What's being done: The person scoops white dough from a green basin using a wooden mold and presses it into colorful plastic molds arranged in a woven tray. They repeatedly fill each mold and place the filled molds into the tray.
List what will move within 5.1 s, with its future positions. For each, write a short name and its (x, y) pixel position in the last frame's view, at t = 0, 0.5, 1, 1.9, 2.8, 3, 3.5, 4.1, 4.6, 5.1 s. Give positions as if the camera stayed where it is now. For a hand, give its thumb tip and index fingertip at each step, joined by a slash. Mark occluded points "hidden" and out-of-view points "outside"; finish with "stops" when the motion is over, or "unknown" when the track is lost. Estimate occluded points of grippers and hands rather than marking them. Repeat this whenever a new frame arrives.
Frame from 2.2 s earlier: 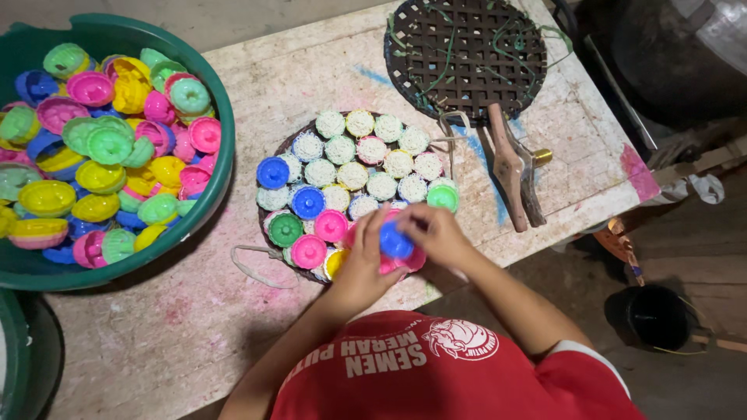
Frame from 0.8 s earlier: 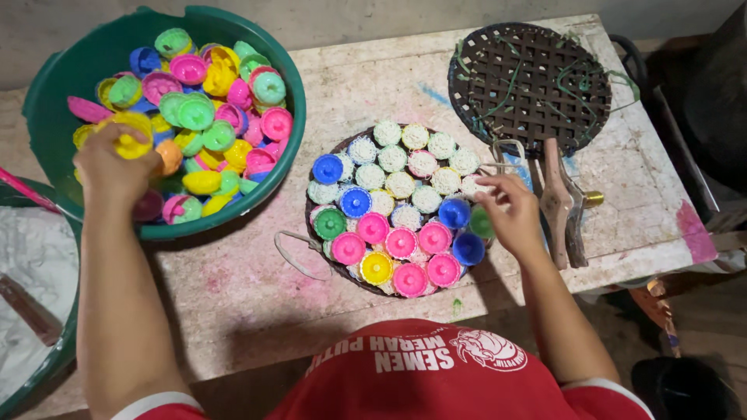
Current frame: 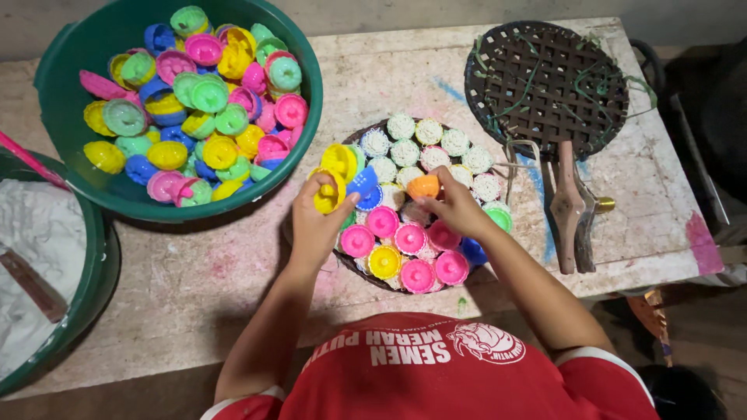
orange plastic mold: (423, 187) (409, 200) stops
mint green plastic mold: (355, 157) (360, 189) (387, 194) (435, 203) stops
yellow plastic mold: (340, 162) (344, 187) (418, 186) (460, 170) (453, 181) stops
blue plastic mold: (364, 189) (370, 199) (374, 196) (379, 192) (486, 181) (500, 186) (491, 187) (483, 192) stops
yellow plastic mold: (326, 191) (336, 216) (394, 213) (366, 207) (374, 205) (383, 209) (395, 212) (502, 150) (497, 157) (487, 165)
left hand: (356, 197)/(335, 193) (362, 219)/(349, 214) (394, 229)/(400, 218) (377, 220)/(373, 210) (393, 218)/(380, 208) (398, 223)/(387, 210) (410, 229)/(402, 215) (415, 232)/(401, 200) (217, 142)/(191, 110) (223, 186)/(216, 160)
right hand: (420, 200)/(424, 182) (416, 223)/(414, 216) (422, 178)/(411, 176) (472, 161)/(469, 155) (496, 203)/(492, 195) (514, 205)/(509, 198) (505, 202)/(495, 193) (512, 146)/(511, 140) (507, 147)/(514, 132) (516, 147)/(516, 137)

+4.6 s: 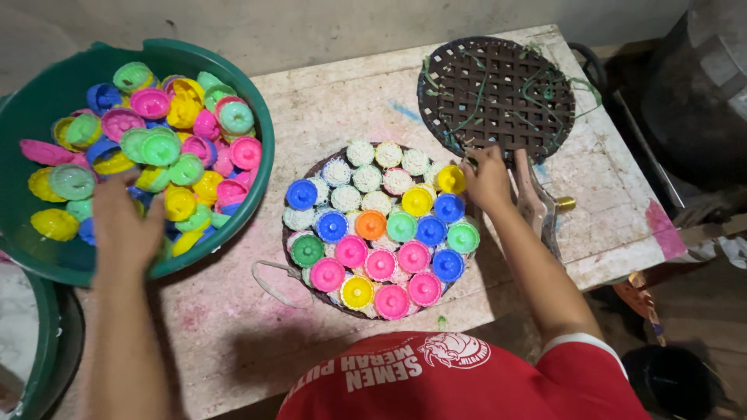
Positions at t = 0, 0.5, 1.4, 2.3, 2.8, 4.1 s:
yellow plastic mold: (452, 178) (439, 189) stops
yellow plastic mold: hidden hidden (313, 267) (348, 203) stops
mint green plastic mold: hidden hidden (305, 303) (331, 280) (376, 216) (379, 198)
pink plastic mold: hidden hidden (312, 286) (319, 270) (321, 271) (414, 168)
left hand: (170, 201)/(140, 173) (186, 239)/(178, 213) (317, 309)/(296, 233) (315, 276)/(321, 255) (322, 275)/(321, 250) (323, 273)/(331, 254)
right hand: (462, 166)/(467, 151) (467, 168)/(466, 159) (329, 272)/(325, 259) (341, 261)/(326, 243) (382, 204)/(369, 199) (422, 157)/(420, 154)

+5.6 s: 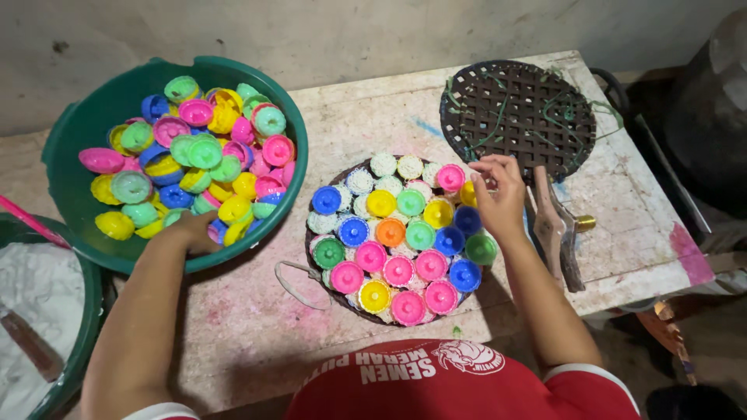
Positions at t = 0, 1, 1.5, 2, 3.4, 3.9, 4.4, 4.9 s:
blue plastic mold: hidden (378, 230) (424, 167) stops
blue plastic mold: hidden (334, 249) (341, 260) (364, 261) (396, 163) stops
blue plastic mold: hidden (341, 287) (345, 295) (365, 292) (354, 273) (365, 171) (371, 167) (371, 167)
blue plastic mold: hidden (330, 291) (336, 299) (357, 296) (338, 287) (333, 269) hidden hidden
light pink plastic mold: hidden (319, 292) (326, 301) (347, 290) (325, 297) (321, 278) (329, 269) (352, 195)
left hand: (221, 254)/(216, 211) (330, 283)/(337, 254) (338, 296)/(340, 259) (358, 289)/(357, 250) (322, 280)/(325, 252) (316, 273)/(317, 257) (325, 280)/(330, 249) (312, 265)/(326, 250)
right hand: (475, 176)/(473, 167) (396, 239)/(397, 242) (428, 183)/(430, 180) (378, 267)/(373, 255) (363, 290)/(346, 267) (379, 185)/(370, 182) (350, 274)/(316, 267) (363, 214)/(361, 204)

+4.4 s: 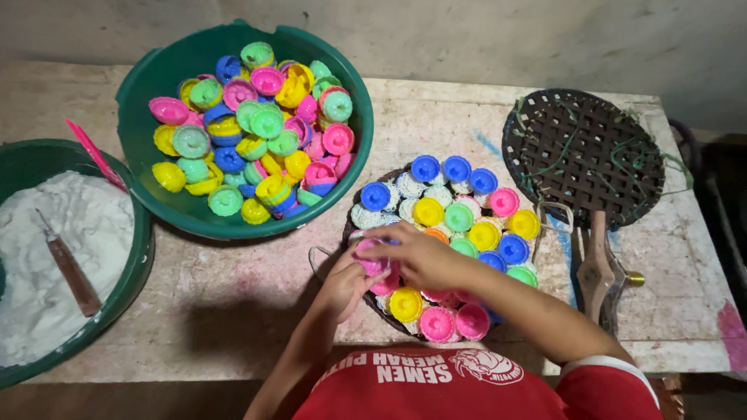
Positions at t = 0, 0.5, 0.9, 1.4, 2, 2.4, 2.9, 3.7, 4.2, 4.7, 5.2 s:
light pink plastic mold: (372, 257) (405, 189) (400, 183) (458, 181) (457, 184) (457, 184) (449, 185) stops
yellow plastic mold: hidden hidden hidden hidden hidden hidden hidden hidden hidden (326, 195) (351, 220)
left hand: (365, 267)/(374, 238) (356, 250)/(369, 238) (349, 252)/(358, 240) (337, 251)/(346, 239) (340, 250)/(347, 238) (340, 251)/(348, 238) (337, 252)/(345, 239) (328, 250)/(334, 239) (272, 197)/(268, 190) (318, 215)/(306, 205) (347, 254)/(336, 238)
right hand: (397, 267)/(367, 252) (414, 210)/(414, 200) (411, 200)/(403, 190) (472, 198)/(464, 190) (471, 218)/(466, 208) (463, 219)/(462, 214) (450, 189)/(456, 184) (456, 166)/(459, 164) (384, 188)/(379, 177) (365, 220)/(358, 192) (368, 236)/(363, 230)

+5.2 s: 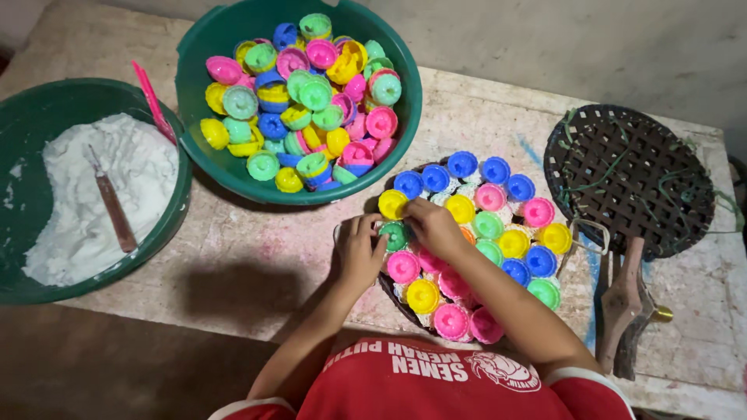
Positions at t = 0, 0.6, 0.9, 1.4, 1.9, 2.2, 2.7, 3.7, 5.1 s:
wooden dough press with brass cylinder: (626, 306) (626, 306) (626, 306) (626, 306) (634, 276) (628, 284) (642, 293) (642, 293) (563, 249)
left hand: (386, 237)/(378, 220) (385, 232)/(382, 228) (402, 230)/(394, 197) (436, 238)/(421, 194) (437, 228)/(434, 202) (474, 201)/(480, 191) (469, 194)/(469, 195) (460, 204)/(464, 191) (409, 262)/(410, 265)
right hand: (409, 223)/(406, 216) (414, 229)/(411, 223) (459, 207)/(451, 197) (628, 268)/(632, 258) (599, 298)/(666, 297) (602, 313)/(649, 313) (659, 299)/(678, 296) (519, 199)/(527, 183) (553, 326)/(548, 289)

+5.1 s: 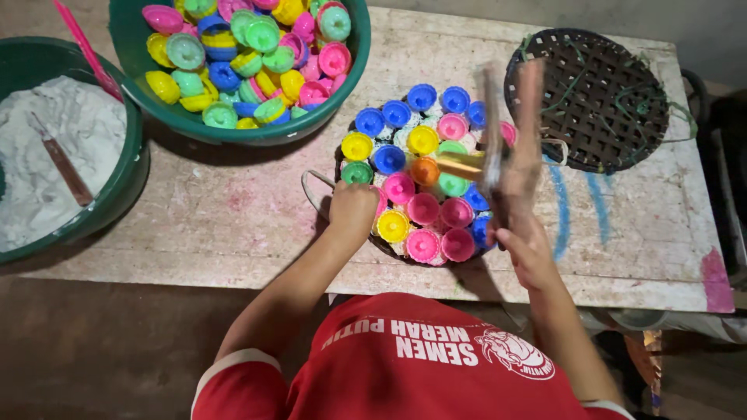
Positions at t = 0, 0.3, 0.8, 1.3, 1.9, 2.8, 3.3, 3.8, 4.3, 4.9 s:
wooden dough press with brass cylinder: (511, 163) (431, 191) (412, 164) (412, 163) (415, 159) (457, 142) (503, 165) (544, 175) (559, 179) (400, 326)
left hand: (368, 200)/(369, 203) (350, 115)/(392, 112) (319, 110)/(345, 123) (328, 108)/(348, 125) (334, 98)/(353, 115) (385, 150)/(401, 165) (382, 183)/(397, 175) (388, 187)/(391, 182) (387, 196)/(402, 179) (404, 334)/(415, 298)
right hand: (502, 233)/(498, 202) (476, 209)/(462, 243) (449, 167)/(464, 199) (445, 169)/(453, 189) (447, 166)/(453, 185) (492, 162)/(489, 191) (532, 199)/(492, 221) (564, 216)/(518, 212) (574, 223)/(531, 227) (457, 365)/(462, 305)

